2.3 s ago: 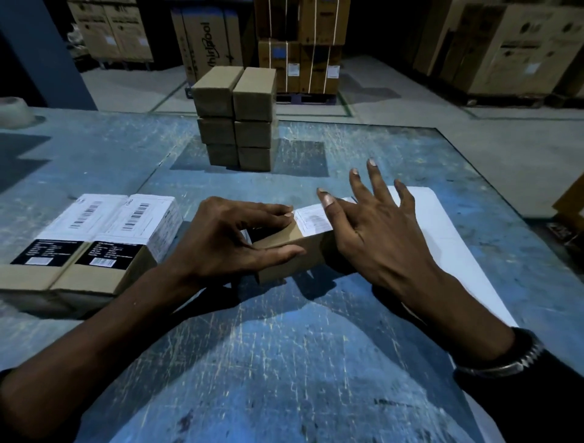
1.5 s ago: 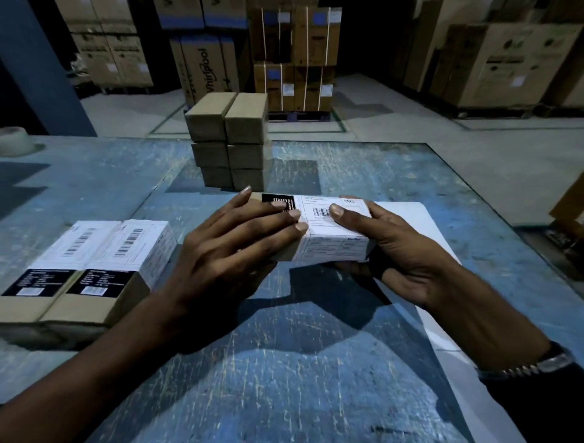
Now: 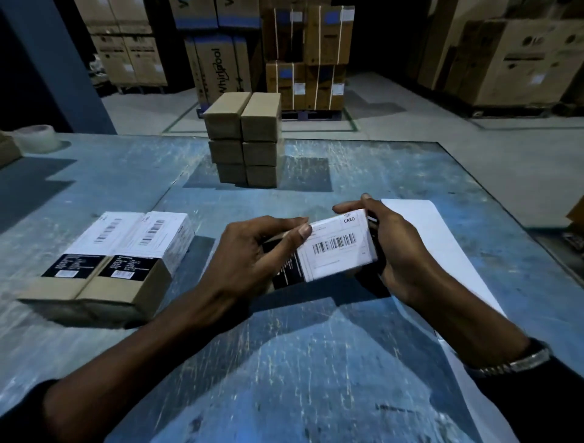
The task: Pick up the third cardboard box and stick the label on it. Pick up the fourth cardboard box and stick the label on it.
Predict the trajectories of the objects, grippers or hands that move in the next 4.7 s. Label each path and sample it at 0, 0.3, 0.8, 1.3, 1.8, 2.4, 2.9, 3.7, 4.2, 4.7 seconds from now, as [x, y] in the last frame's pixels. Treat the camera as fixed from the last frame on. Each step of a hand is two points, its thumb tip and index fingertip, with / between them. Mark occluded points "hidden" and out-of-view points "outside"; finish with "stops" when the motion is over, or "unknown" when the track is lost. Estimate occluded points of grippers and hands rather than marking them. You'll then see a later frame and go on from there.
small cardboard box with wrapped white label: [318, 248] [317, 249] [306, 260] [245, 280] [195, 267] [188, 263] stops
small cardboard box with black sticker: [262, 116] [262, 116] [262, 116] [262, 116] [262, 116] [262, 116] [262, 116] [261, 113] [327, 144] [343, 239]
left hand: [303, 227]/[304, 218] [328, 288]/[289, 229] [284, 291]/[261, 228] [259, 309]/[249, 267] [219, 288]/[202, 255] [206, 288]/[195, 259] [294, 267]/[290, 251] [285, 261]/[282, 256] [290, 260]/[288, 248] [312, 248]/[297, 220]
right hand: [363, 196]/[335, 214] [347, 189]/[336, 215] [340, 207]/[329, 232] [296, 250]/[290, 219] [301, 250]/[297, 252] [303, 246]/[298, 257] [300, 236]/[302, 251] [240, 122]/[263, 106] [350, 132]/[346, 140] [387, 210]/[366, 242]

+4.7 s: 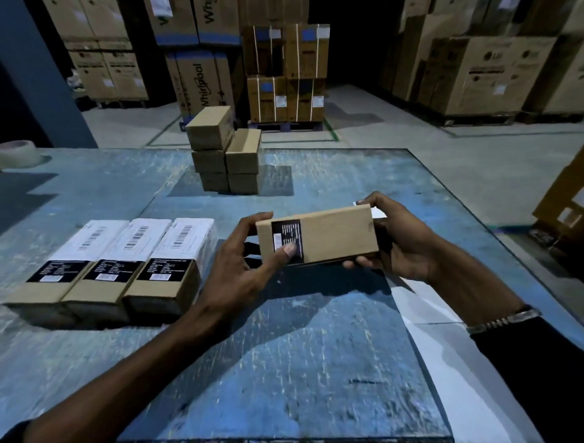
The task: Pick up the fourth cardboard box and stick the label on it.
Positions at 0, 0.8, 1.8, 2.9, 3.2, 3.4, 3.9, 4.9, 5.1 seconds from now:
small cardboard box with black sticker: [318, 236] [315, 281] [294, 292] stops
long strip of shipping labels: [433, 315] [433, 315] [506, 359] [434, 283] [420, 254] [421, 260] [456, 294] [581, 440] outside
white barcode shipping label: hidden hidden hidden [417, 299] [417, 299] [417, 299] [417, 299] [456, 371] [461, 383]
left hand: [289, 244]/[275, 220] [313, 296]/[293, 259] [463, 390]/[437, 349] [441, 366]/[430, 333] [438, 363]/[428, 335] [438, 362]/[429, 336] [438, 365]/[426, 343] outside outside
right hand: [355, 208]/[339, 238] [363, 310]/[345, 268] [444, 318]/[420, 285] [414, 145]/[417, 151] [396, 145]/[388, 166] [370, 181]/[380, 171] [403, 277]/[395, 259] [459, 412]/[439, 376] [463, 425]/[441, 394]

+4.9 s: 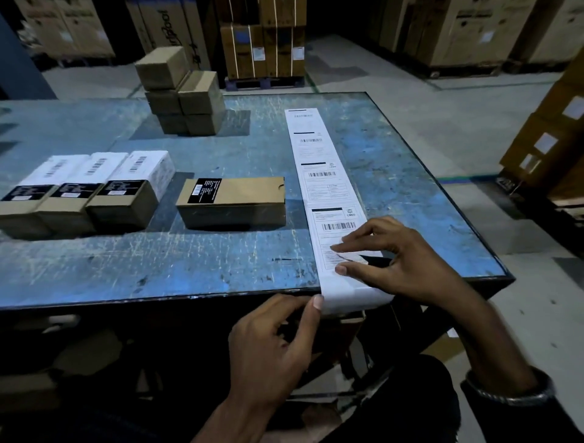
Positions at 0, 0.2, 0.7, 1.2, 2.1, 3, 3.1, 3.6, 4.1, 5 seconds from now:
long strip of shipping labels: [328, 203] [331, 208] [332, 212] [332, 212] [330, 210] [324, 208] [323, 209] [327, 206] [343, 212] [349, 214]
white barcode shipping label: [342, 239] [343, 246] [348, 249] [348, 249] [346, 246] [352, 237] [355, 234] [364, 223] [385, 224] [417, 200]
left hand: [315, 298]/[318, 308] [328, 295]/[328, 302] [333, 298]/[336, 288] [332, 293]/[335, 281] [336, 290]/[335, 277] [345, 274]/[344, 269] [346, 273]/[344, 271] [345, 253]/[340, 198] [367, 261]/[316, 171] [371, 264]/[320, 179]
right hand: [341, 265]/[334, 248] [341, 271]/[335, 259] [341, 280]/[336, 267] [340, 275]/[337, 272] [349, 247]/[355, 257] [363, 211]/[364, 219] [368, 205]/[368, 212] [374, 192]/[375, 200] [405, 191]/[405, 200] [463, 176]/[459, 183]

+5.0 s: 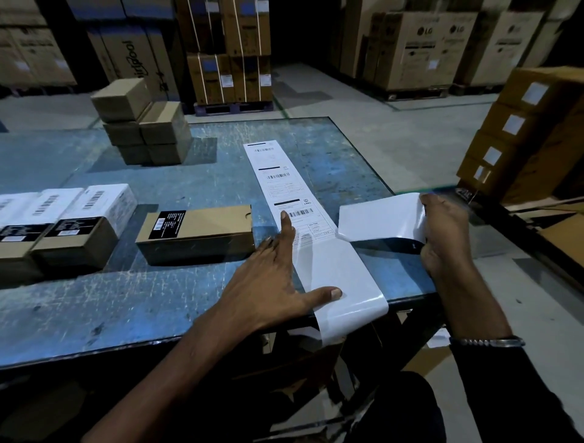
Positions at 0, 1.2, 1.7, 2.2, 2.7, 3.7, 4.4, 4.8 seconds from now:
long strip of shipping labels: [318, 239] [300, 232] stops
white barcode shipping label: [381, 219] [225, 220] [198, 190] [210, 192] [217, 198] [218, 213] [212, 227] [214, 235]
left hand: [341, 289]/[286, 206] [201, 209]/[205, 217] [166, 155]/[171, 167] [191, 177]/[192, 171] [193, 190]/[198, 176] [191, 205]/[201, 184] [183, 252]/[168, 225] [184, 252]/[168, 231]
right hand: [421, 195]/[418, 202] [246, 216]/[246, 232] [295, 174]/[282, 205] [291, 168]/[288, 190] [241, 130]/[228, 157] [230, 169]/[230, 175] [217, 183]/[221, 190] [223, 193]/[230, 200]

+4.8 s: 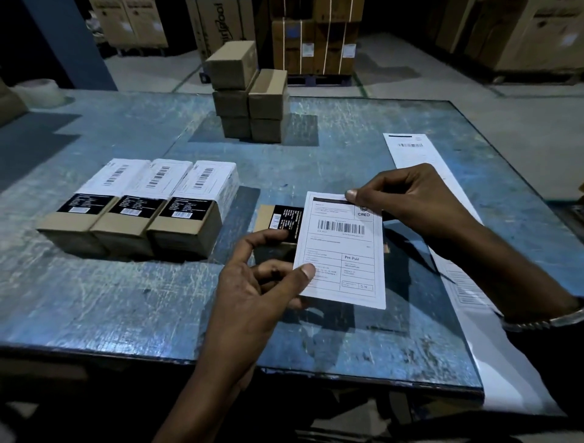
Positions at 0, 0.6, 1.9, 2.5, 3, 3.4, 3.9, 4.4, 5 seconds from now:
left hand: [312, 269]/[290, 235] [313, 272]/[292, 240] [314, 273]/[291, 242] [310, 271]/[291, 242] [311, 271]/[291, 242] [311, 270]/[290, 242] [310, 270]/[289, 241] [293, 269]/[274, 229] [326, 237]/[310, 192]
right hand: [354, 195]/[358, 204] [356, 196]/[359, 205] [351, 196]/[355, 206] [349, 200]/[355, 212] [353, 202]/[353, 215] [362, 171]/[361, 179] [341, 202]/[342, 170] [344, 210]/[342, 178] [360, 242]/[364, 235]

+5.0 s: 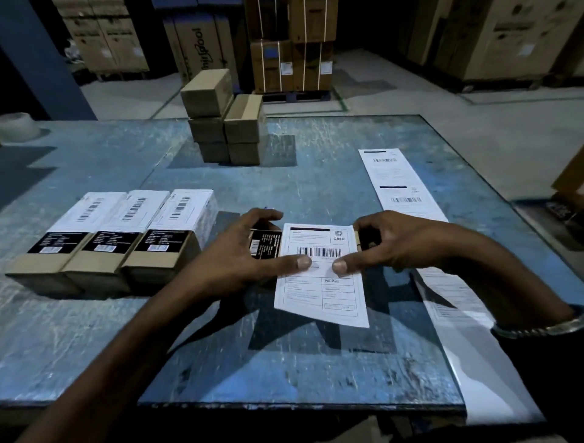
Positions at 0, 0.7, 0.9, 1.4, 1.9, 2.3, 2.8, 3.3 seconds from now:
small cardboard box with black sticker: [301, 255] [309, 211] [328, 192] [320, 197] [319, 195] [324, 203] [320, 195] [318, 188]
white barcode shipping label: [320, 272] [328, 220] [348, 210] [342, 218] [343, 213] [348, 220] [346, 212] [346, 201]
left hand: [303, 262]/[287, 216] [284, 164]/[284, 183] [312, 156]/[299, 162] [320, 191]/[293, 182] [318, 177]/[293, 179] [324, 187]/[291, 184] [304, 168]/[286, 178] [292, 166]/[286, 172]
right hand: [336, 265]/[343, 255] [350, 196]/[331, 196] [349, 214]/[344, 182] [360, 169]/[339, 182] [360, 169]/[341, 173] [344, 193]/[344, 179] [354, 175]/[349, 170] [354, 181]/[353, 155]

